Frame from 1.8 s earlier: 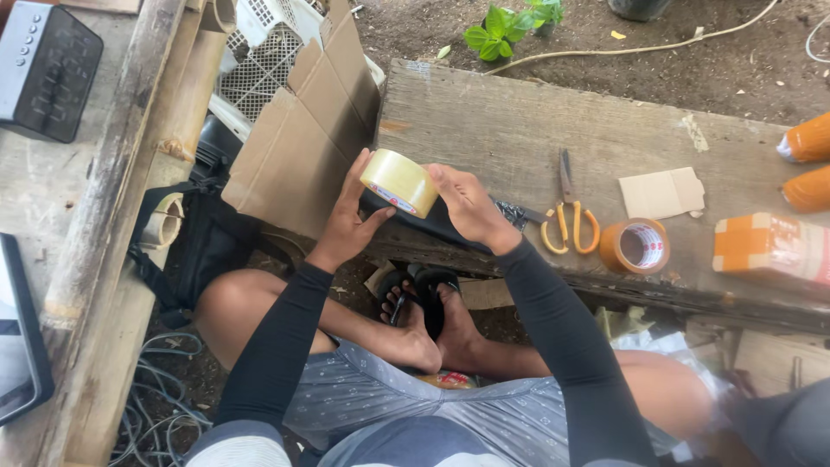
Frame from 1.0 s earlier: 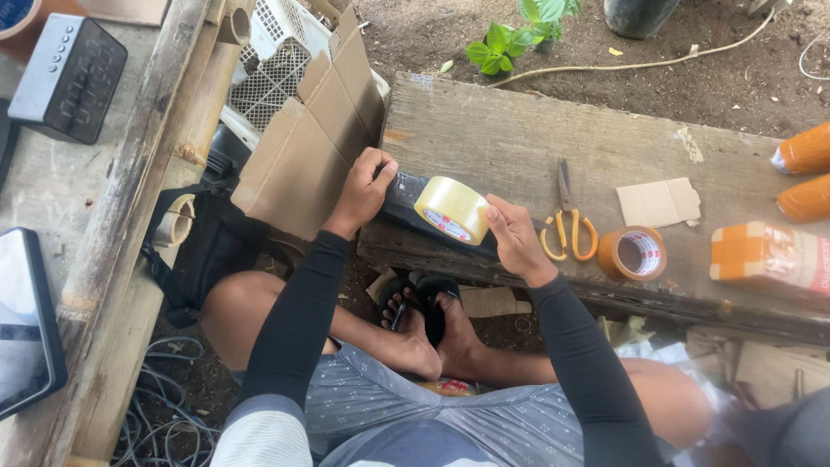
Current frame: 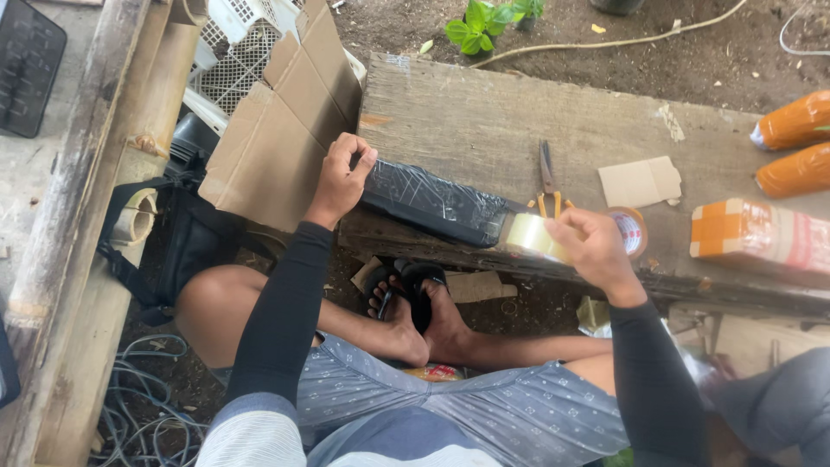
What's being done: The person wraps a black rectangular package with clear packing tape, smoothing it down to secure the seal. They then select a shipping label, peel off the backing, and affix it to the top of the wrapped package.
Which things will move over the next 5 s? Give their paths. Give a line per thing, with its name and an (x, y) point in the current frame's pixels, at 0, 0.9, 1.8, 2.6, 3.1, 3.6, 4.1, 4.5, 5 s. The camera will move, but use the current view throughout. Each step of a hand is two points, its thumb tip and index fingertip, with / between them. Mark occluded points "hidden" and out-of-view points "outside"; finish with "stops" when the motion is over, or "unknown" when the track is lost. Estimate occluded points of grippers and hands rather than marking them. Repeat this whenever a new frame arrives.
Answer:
clear packing tape roll: (534, 239) (524, 261) (540, 267) (537, 260) (486, 317) (472, 332) (447, 329) (412, 382) (387, 319)
black rectangular package: (432, 204) (415, 202) (416, 195) (416, 195) (416, 195) (405, 190) (436, 175) (448, 179) (418, 215)
small dark cutter blade: (510, 202) (510, 202) (510, 202) (519, 206) (528, 185) stops
left hand: (374, 150)/(364, 158) (522, 309)/(506, 232) (548, 278)/(521, 243) (550, 277)/(515, 235) (504, 315)/(494, 282) (493, 335)/(488, 292) (460, 335)/(444, 263) (412, 397)/(463, 356) (405, 327)/(398, 244)
right hand: (548, 224)/(552, 241) (537, 245)/(532, 254) (549, 209)/(545, 201) (530, 207)/(521, 205) (506, 233)/(495, 239) (429, 229)/(442, 188) (482, 209)/(452, 178) (452, 243)/(489, 206) (427, 278)/(422, 260)

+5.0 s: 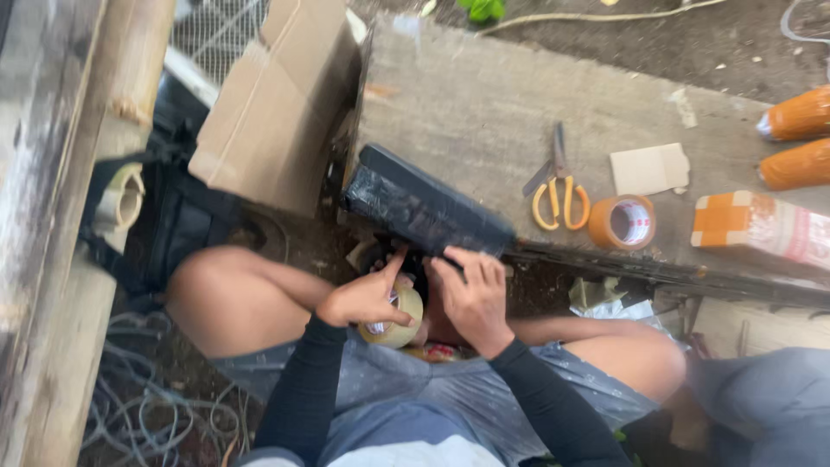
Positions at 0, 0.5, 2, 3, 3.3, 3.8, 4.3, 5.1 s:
clear packing tape roll: (393, 315) (385, 320) (479, 255) (505, 187) stops
black rectangular package: (428, 208) (405, 188) (457, 149) stops
left hand: (413, 324)/(405, 237) (403, 330)/(402, 251) (474, 260)/(454, 194) (460, 101)/(444, 86) (464, 101)/(453, 90) (466, 91)/(458, 93) (466, 102)/(457, 105) (464, 168)/(479, 95)
right hand: (439, 276)/(435, 258) (410, 240)/(399, 149) (475, 299)/(489, 266) (512, 173)/(499, 185) (513, 173)/(501, 186) (514, 172)/(504, 188) (518, 170)/(508, 187) (514, 178)/(503, 191)

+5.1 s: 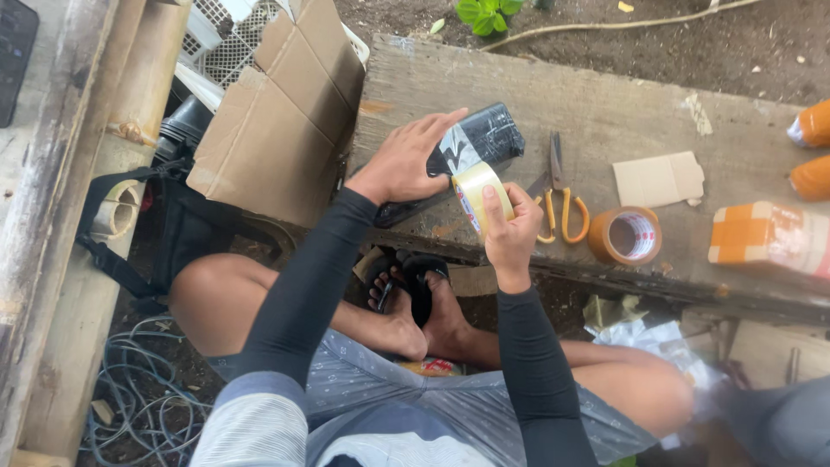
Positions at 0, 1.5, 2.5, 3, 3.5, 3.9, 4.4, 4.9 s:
clear packing tape roll: (481, 198) (465, 178) (485, 235) (469, 159) (474, 221) (465, 223) (475, 191) (465, 164)
black rectangular package: (438, 162) (428, 168) (446, 198) (436, 165) (439, 165) (438, 163) (437, 193) (435, 173)
left hand: (448, 180)/(458, 108) (435, 214)/(417, 120) (447, 206)/(460, 142) (446, 198)/(438, 121) (446, 204)/(432, 121) (426, 208)/(440, 120) (429, 198)/(452, 142) (439, 218)/(432, 127)
right hand: (491, 188)/(483, 203) (482, 185)/(473, 185) (502, 223)/(489, 234) (487, 182)/(470, 171) (498, 226)/(484, 228) (479, 231)/(472, 237) (487, 195)/(481, 176) (486, 169)/(473, 177)

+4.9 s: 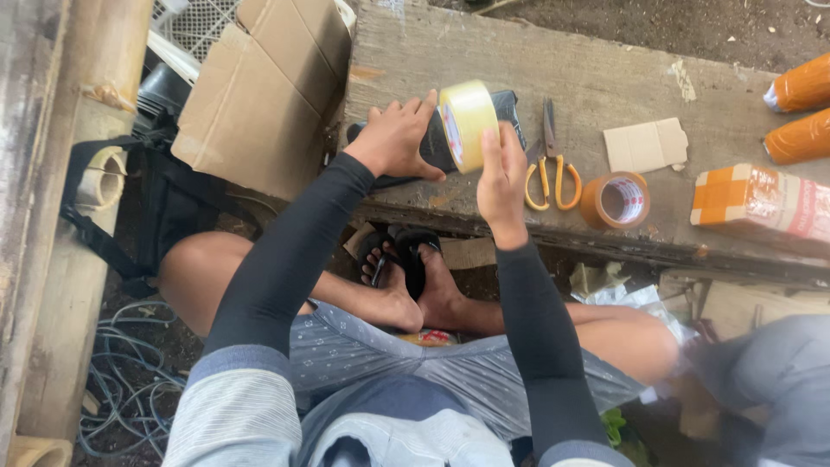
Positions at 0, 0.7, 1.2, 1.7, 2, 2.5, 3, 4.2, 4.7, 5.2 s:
clear packing tape roll: (468, 126) (473, 203) (475, 221) (477, 221) (476, 222) (472, 223) (475, 223) (475, 223) (450, 302) (441, 271)
black rectangular package: (434, 139) (435, 138) (432, 138) (432, 138) (432, 138) (432, 138) (432, 138) (432, 140) (433, 143) (457, 128)
small dark cutter blade: (529, 155) (529, 155) (529, 155) (529, 155) (523, 179) (513, 215) hidden hidden hidden (515, 174)
left hand: (439, 185)/(429, 92) (489, 108)/(462, 58) (492, 151)/(482, 108) (487, 246)/(475, 192) (489, 242)/(469, 187) (484, 237)/(465, 191) (492, 237)/(471, 192) (494, 230)/(479, 188) (470, 314)/(471, 281) (445, 280)/(458, 212)
right hand: (491, 131)/(476, 140) (490, 202)/(477, 202) (494, 219)/(478, 222) (522, 188)/(550, 163) (526, 199)/(527, 159) (519, 214)/(519, 209) (507, 177)/(499, 171) (456, 172)/(456, 109) (454, 186)/(441, 101) (483, 166)/(446, 82)

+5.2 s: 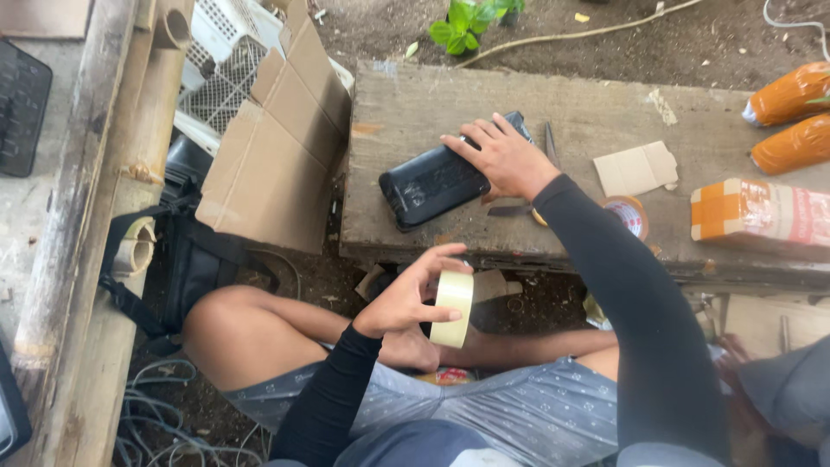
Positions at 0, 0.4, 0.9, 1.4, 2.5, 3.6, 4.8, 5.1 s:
clear packing tape roll: (451, 309) (445, 222) (462, 246) (459, 214) (463, 225) (442, 172) (457, 213) (441, 193)
black rectangular package: (454, 173) (468, 165) (468, 165) (468, 165) (469, 166) (465, 142) (463, 158) (461, 168)
left hand: (456, 318)/(462, 251) (452, 229)/(406, 162) (422, 154)/(409, 131) (427, 144)/(412, 126) (428, 228)/(434, 145) (414, 214)/(422, 131) (423, 204)/(419, 115) (416, 192)/(432, 149)
right hand: (482, 204)/(440, 133) (463, 276)/(462, 226) (459, 255)/(463, 254) (463, 208)/(458, 216) (474, 218)/(467, 232) (458, 179)/(450, 183) (467, 206)/(461, 211) (447, 188)/(436, 183)

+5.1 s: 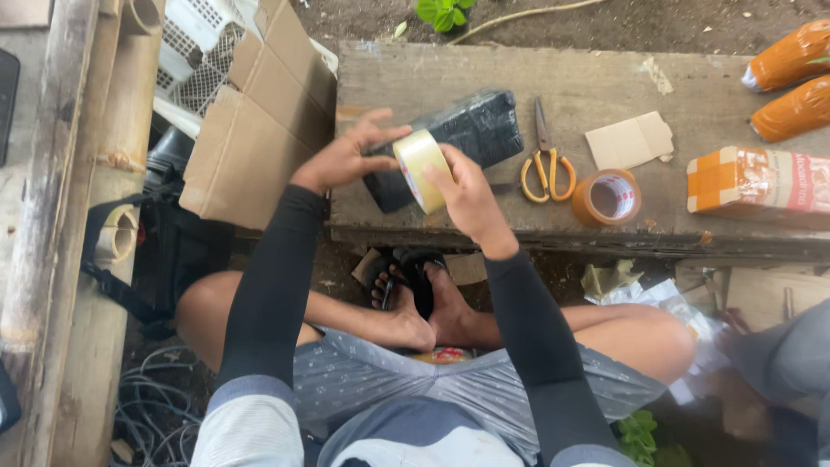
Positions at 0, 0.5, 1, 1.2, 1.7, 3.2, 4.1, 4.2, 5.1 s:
clear packing tape roll: (423, 170) (391, 122) (433, 201) (432, 204) (390, 109) (420, 185) stops
black rectangular package: (442, 144) (435, 122) (435, 131) (435, 129) (419, 93) (406, 86) stops
small dark cutter blade: (499, 188) (499, 188) (499, 188) (499, 188) (499, 188) (499, 188) (499, 188) (499, 188) (444, 137)
left hand: (400, 171)/(414, 127) (401, 190)/(373, 117) (401, 194)/(383, 117) (393, 208)/(381, 118) (374, 118)/(355, 70) (415, 79)/(373, 36) (412, 129)/(376, 69) (407, 133)/(369, 85) (431, 181)/(410, 155)
right hand: (428, 165)/(418, 161) (413, 123)/(405, 133) (448, 187)/(445, 203) (442, 197)/(442, 209) (403, 100)/(398, 111) (426, 169)/(436, 183) (437, 171)/(438, 182) (439, 176)/(440, 185) (461, 143)/(452, 136)

